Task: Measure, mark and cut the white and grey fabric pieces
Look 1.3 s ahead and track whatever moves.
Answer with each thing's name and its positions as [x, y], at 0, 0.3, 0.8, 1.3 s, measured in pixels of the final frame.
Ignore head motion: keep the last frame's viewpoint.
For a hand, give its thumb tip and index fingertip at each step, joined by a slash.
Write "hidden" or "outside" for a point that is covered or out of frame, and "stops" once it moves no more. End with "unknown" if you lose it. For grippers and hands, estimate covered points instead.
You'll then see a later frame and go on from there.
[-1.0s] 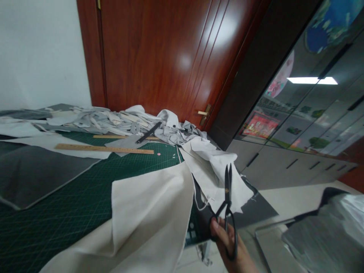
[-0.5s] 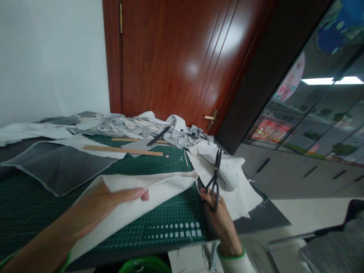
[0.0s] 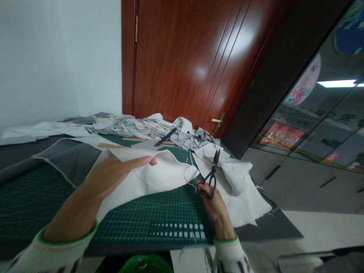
black tailor's scissors: [213, 171] [218, 162] [211, 138] [204, 142]
large white fabric piece: [142, 176] [157, 162] [179, 141] [170, 144]
right hand: [199, 185]/[199, 183] [205, 173]/[206, 174] [198, 159]/[198, 154] [185, 156]/[189, 161]

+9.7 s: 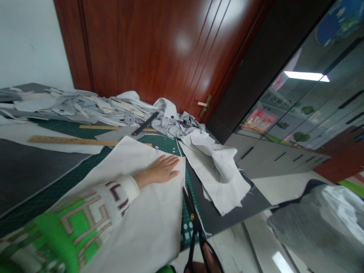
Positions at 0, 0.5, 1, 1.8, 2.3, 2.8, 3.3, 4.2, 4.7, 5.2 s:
black tailor's scissors: hidden hidden hidden [194, 221] [189, 217] [189, 215] [189, 215] [191, 221] stops
left hand: [178, 172]/[180, 162] [178, 172]/[180, 162] [181, 176]/[183, 163] [182, 194]/[185, 168] [182, 192]/[186, 168] unknown

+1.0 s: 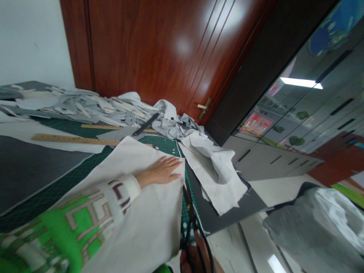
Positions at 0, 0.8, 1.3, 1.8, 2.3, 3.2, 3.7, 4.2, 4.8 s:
black tailor's scissors: hidden [193, 220] [189, 216] [189, 215] [188, 214] [190, 220] stops
left hand: [181, 176]/[182, 164] [182, 194]/[185, 169] [182, 192]/[185, 169] unknown

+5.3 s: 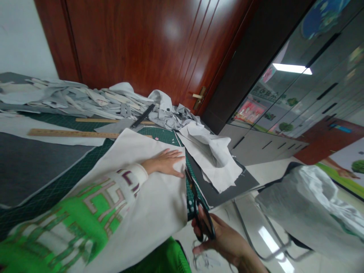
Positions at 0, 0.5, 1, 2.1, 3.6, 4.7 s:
black tailor's scissors: [195, 194] [194, 188] [194, 188] [193, 188] [192, 185] [192, 182]
right hand: [199, 208]/[192, 224] [199, 195]/[191, 210] [197, 196]/[190, 211] [196, 197]/[190, 212] [195, 193]/[189, 210] [194, 185]/[190, 201]

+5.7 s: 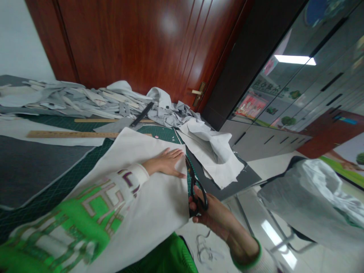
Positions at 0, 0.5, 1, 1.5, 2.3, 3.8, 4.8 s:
black tailor's scissors: [193, 179] [193, 179] [193, 179] [192, 176] [192, 174] [192, 175] [191, 172]
right hand: [195, 186]/[191, 199] [194, 185]/[192, 199] [193, 183]/[189, 199] [191, 177]/[190, 193] [193, 179]/[189, 190] [186, 176]/[189, 190] [189, 171]/[189, 185]

